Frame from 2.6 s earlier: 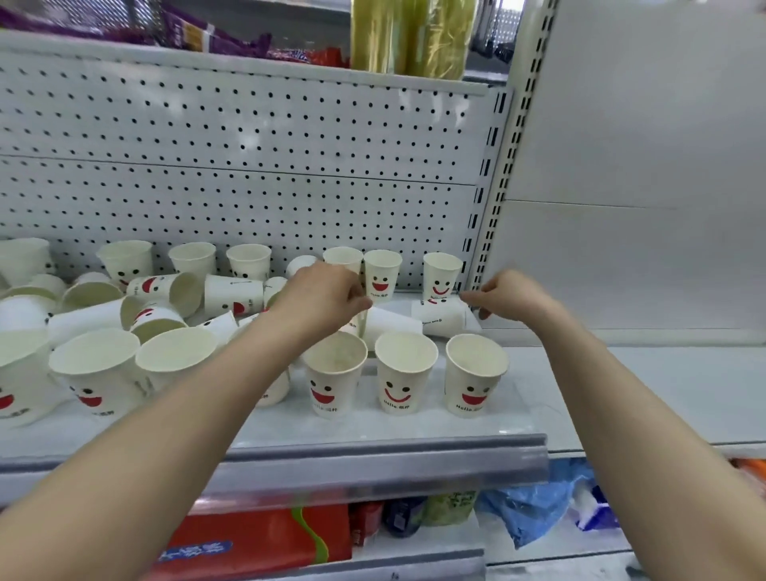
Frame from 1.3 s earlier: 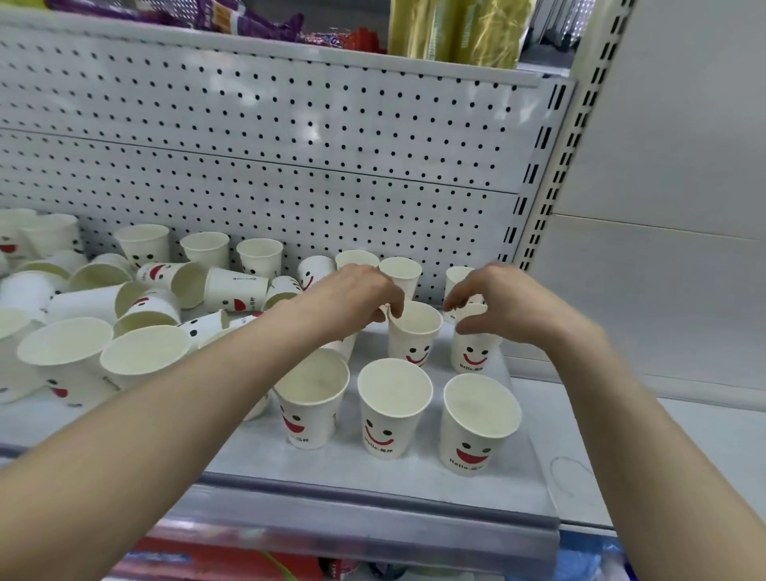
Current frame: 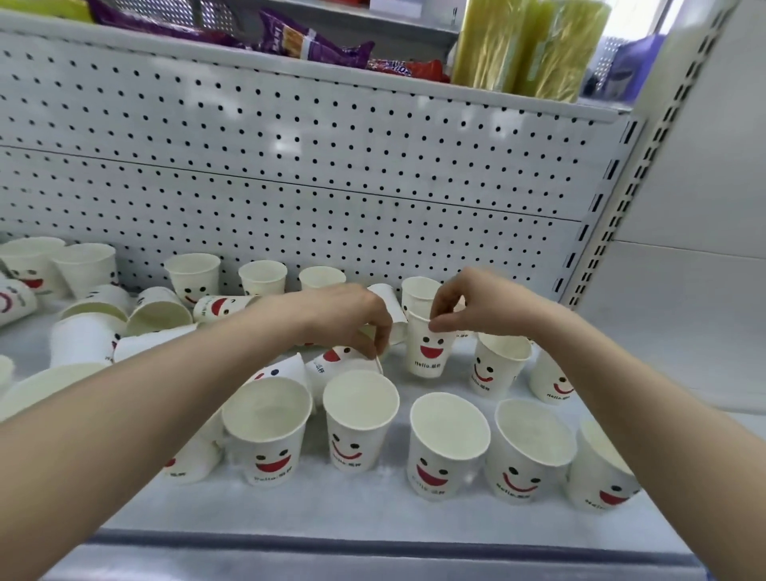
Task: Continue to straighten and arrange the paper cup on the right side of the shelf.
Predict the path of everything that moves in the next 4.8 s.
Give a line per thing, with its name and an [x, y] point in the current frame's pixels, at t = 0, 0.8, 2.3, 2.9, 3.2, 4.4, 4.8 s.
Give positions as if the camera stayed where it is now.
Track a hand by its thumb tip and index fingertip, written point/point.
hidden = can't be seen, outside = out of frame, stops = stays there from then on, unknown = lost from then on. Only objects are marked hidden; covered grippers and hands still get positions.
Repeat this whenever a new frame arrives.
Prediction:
white smiley paper cup: [430, 343] [442, 355] [442, 355] [442, 355] [442, 355] hidden hidden
white smiley paper cup: [341, 365] [379, 372] stops
white smiley paper cup: hidden [376, 302] [351, 342] stops
white smiley paper cup: [307, 327] [307, 327] [291, 322] [291, 308] [285, 314] [220, 313] [220, 313]
white smiley paper cup: hidden hidden [389, 312] [384, 307] [366, 290] hidden hidden
white smiley paper cup: hidden hidden hidden hidden hidden [137, 316] [143, 301]
white smiley paper cup: hidden hidden hidden hidden hidden [204, 305] [229, 304]
left hand: [371, 355]/[375, 352] [319, 304]/[327, 298] [281, 323]/[297, 288] [283, 297]/[300, 273] [287, 305]/[301, 290] [153, 283]/[171, 288] [129, 264]/[151, 266]
right hand: [430, 327]/[434, 325] [392, 306]/[384, 302] [371, 302]/[371, 292] [377, 289]/[378, 288] [382, 293]/[381, 290] [236, 298]/[228, 293] [244, 273]/[240, 275]

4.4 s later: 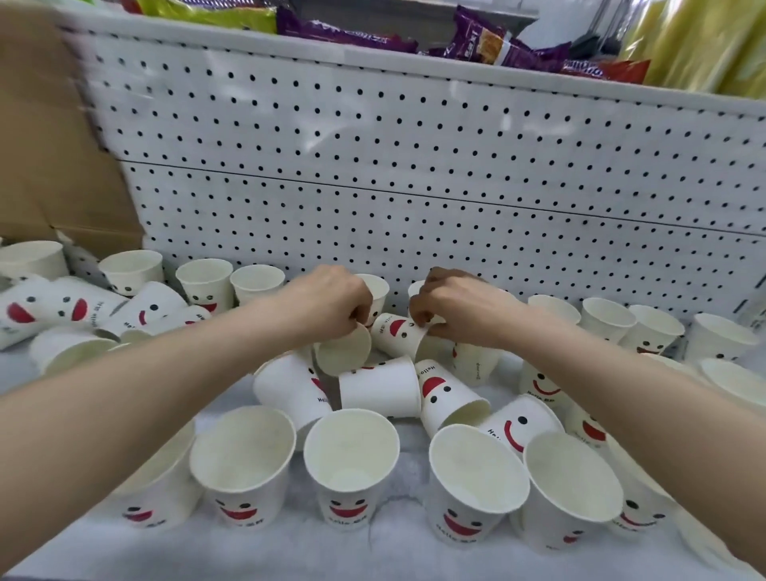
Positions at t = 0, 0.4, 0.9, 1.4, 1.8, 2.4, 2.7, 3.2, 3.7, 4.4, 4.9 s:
white smiley paper cup: [343, 350] [347, 334] [347, 339] [353, 338] [348, 350] [337, 328] stops
white smiley paper cup: [399, 335] [427, 335] [425, 339] [426, 337] [432, 341] [438, 339] stops
white smiley paper cup: [381, 389] [381, 389] [381, 389] [381, 389] [381, 389] [381, 389] [361, 390] [360, 383] [397, 366] [400, 378] [389, 378]
white smiley paper cup: [449, 399] [449, 399] [449, 399] [449, 399] [449, 399] [449, 403] [441, 396] [479, 381] stops
white smiley paper cup: [521, 425] [521, 425] [521, 425] [521, 425] [521, 425] [521, 425] [521, 425] [521, 425] [521, 425] [541, 395] [541, 410]
left hand: [349, 313]/[362, 317] [327, 293]/[343, 294] [327, 306]/[344, 296] [330, 332]/[342, 336] [367, 337]/[378, 318] [410, 389]/[431, 374] [399, 379]/[410, 374] [392, 367]/[400, 371] [391, 364]/[392, 357] [397, 382]/[399, 376] [315, 352]/[331, 341]
right hand: [428, 327]/[421, 322] [439, 302]/[430, 303] [448, 303]/[435, 300] [450, 346]/[442, 347] [449, 346]/[439, 341] [481, 410]/[462, 387] [477, 377]/[468, 374] [485, 342]/[476, 342] [523, 382]/[572, 403] [560, 403]/[562, 401] [500, 393]/[484, 372]

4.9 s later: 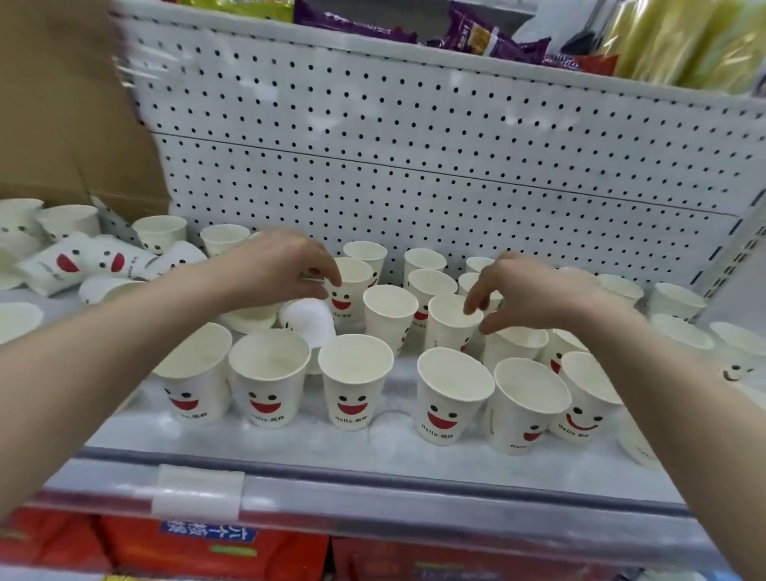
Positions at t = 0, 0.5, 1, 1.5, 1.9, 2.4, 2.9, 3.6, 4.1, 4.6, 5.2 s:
white smiley paper cup: [452, 323] [438, 328] [407, 327] [407, 327] [407, 327] [407, 327] [407, 327] [407, 327] [407, 327] hidden hidden
white smiley paper cup: [311, 326] [311, 326] [305, 322] [303, 299] [300, 310] [320, 314] [321, 313] [326, 315] stops
white smiley paper cup: [249, 317] [249, 317] [249, 317] [256, 307] [269, 305] stops
white smiley paper cup: hidden hidden hidden hidden hidden hidden hidden hidden [179, 277] [187, 275] [204, 277]
left hand: [326, 292]/[339, 284] [319, 283]/[335, 273] [258, 280]/[270, 263] [259, 273]/[274, 275] [259, 263]/[271, 264] [265, 282]/[263, 283] [282, 297]/[308, 279] [316, 321]/[322, 311] [209, 263]/[223, 255] [191, 261]/[209, 258] [164, 231]/[173, 228]
right hand: [477, 328]/[465, 312] [443, 309]/[441, 311] [298, 303]/[304, 293] [309, 271]/[316, 274] [299, 289]/[312, 297] [329, 306]/[319, 304] [373, 291]/[392, 294] [420, 314]/[402, 314] [321, 255]/[306, 257] [281, 268]/[271, 277] [250, 224]/[243, 233]

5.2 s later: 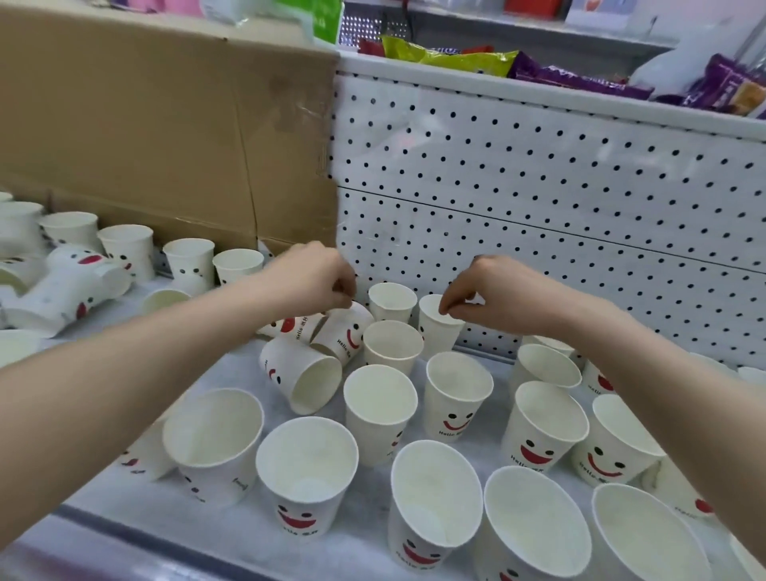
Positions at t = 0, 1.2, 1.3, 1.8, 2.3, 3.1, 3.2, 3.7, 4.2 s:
white smiley paper cup: [343, 332] [341, 332] [332, 321] [310, 334] [311, 327] stops
white smiley paper cup: [291, 326] [248, 318] [247, 313] [254, 309] [248, 301] [230, 308] [230, 308] [228, 306] [232, 301]
white smiley paper cup: [300, 373] [300, 373] [300, 373] [300, 373] [300, 373] [285, 353] [285, 351] [268, 354] [268, 354]
left hand: [349, 298]/[354, 293] [239, 330]/[269, 298] [240, 324]/[271, 292] [245, 294]/[300, 277] [242, 291]/[240, 290] [186, 301]/[202, 287] [169, 320]/[192, 299] [174, 301]/[191, 297] [146, 261]/[164, 266]
right hand: [455, 305]/[441, 312] [323, 308]/[337, 304] [326, 294]/[337, 294] [344, 317]/[332, 322] [326, 325]/[313, 311] [274, 305]/[265, 306] [273, 305]/[264, 304] [273, 307]/[257, 300] [246, 298]/[253, 298]

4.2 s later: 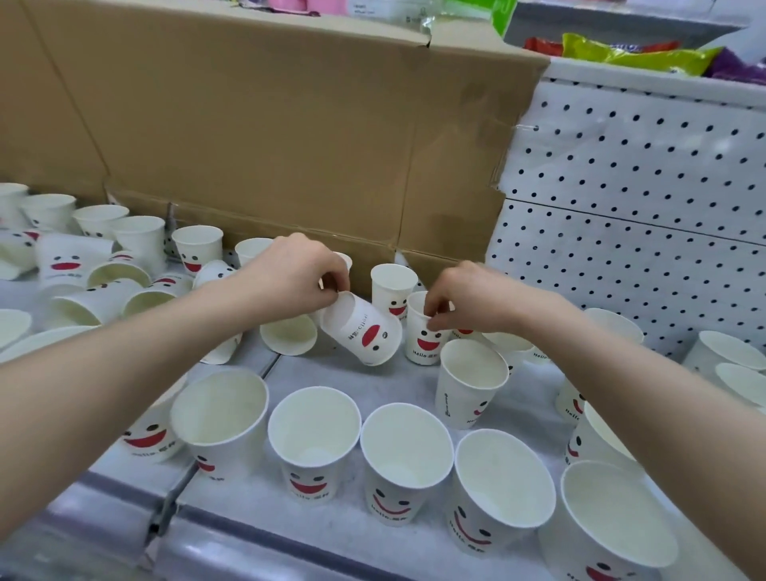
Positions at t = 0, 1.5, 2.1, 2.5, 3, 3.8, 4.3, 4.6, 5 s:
white smiley paper cup: [427, 327] [391, 336] [391, 336] hidden hidden hidden hidden hidden hidden
white smiley paper cup: [361, 328] [384, 335] [383, 335] [374, 344] [374, 344] [374, 344] [374, 344] [374, 344] hidden
white smiley paper cup: [288, 332] [312, 319] stops
white smiley paper cup: hidden [220, 327] [220, 327] [220, 327] [235, 329] [244, 319] stops
left hand: [331, 286]/[347, 290] [305, 281]/[320, 291] [291, 267]/[302, 256] [203, 277]/[219, 254] [199, 270]/[221, 251] [208, 275]/[217, 272] [203, 279]/[223, 275] [159, 274]/[183, 266] [121, 273]/[147, 269]
right hand: [427, 320]/[432, 320] [402, 330]/[399, 330] [362, 305]/[375, 308] [250, 292]/[272, 290] [215, 307]/[241, 297] [253, 320]/[249, 314] [293, 254]/[283, 245] [271, 261]/[272, 258] [181, 253]/[189, 248]

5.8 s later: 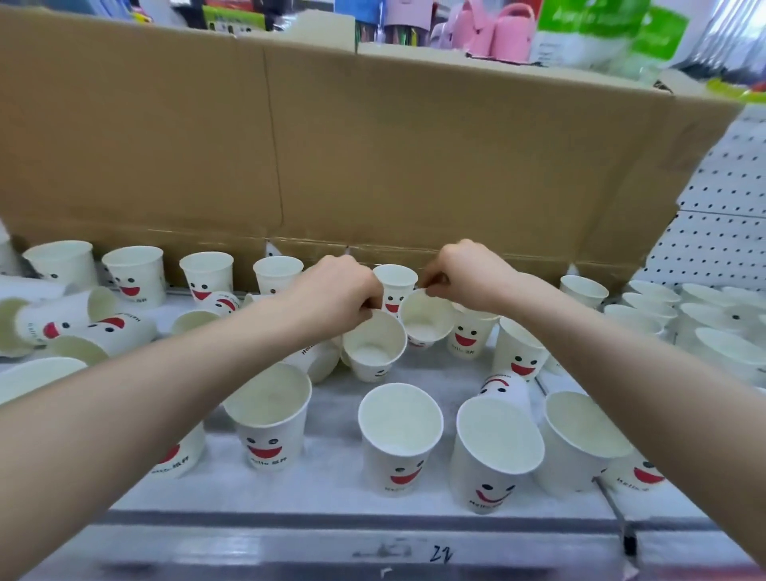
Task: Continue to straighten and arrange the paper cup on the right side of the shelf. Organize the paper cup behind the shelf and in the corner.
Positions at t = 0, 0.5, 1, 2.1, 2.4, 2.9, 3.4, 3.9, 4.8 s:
white smiley paper cup: [373, 345] [390, 343] stops
white smiley paper cup: [580, 441] [580, 441] [575, 436] [565, 411] [570, 411] [560, 416] stops
white smiley paper cup: [496, 453] [496, 453] [485, 445] [485, 439] stops
white smiley paper cup: hidden hidden [313, 342] [313, 342] [313, 342] [313, 342] [313, 342] [313, 343] [317, 310]
white smiley paper cup: hidden hidden [346, 325] [346, 325] [346, 325] [346, 325] [346, 325] [346, 325] [374, 311]
left hand: [364, 304]/[374, 308] [431, 318]/[440, 308] [514, 476]/[526, 393] [520, 464]/[520, 382] [569, 468]/[520, 371] [571, 413]/[517, 373] [333, 321]/[339, 298] [308, 360]/[331, 327] [302, 307]/[313, 297]
right hand: [434, 287]/[422, 288] [489, 306]/[479, 310] [566, 456]/[535, 384] [529, 374]/[524, 372] [558, 378]/[568, 365] [550, 412]/[568, 406] [433, 311]/[410, 303] [372, 294]/[368, 302] [382, 285]/[374, 286]

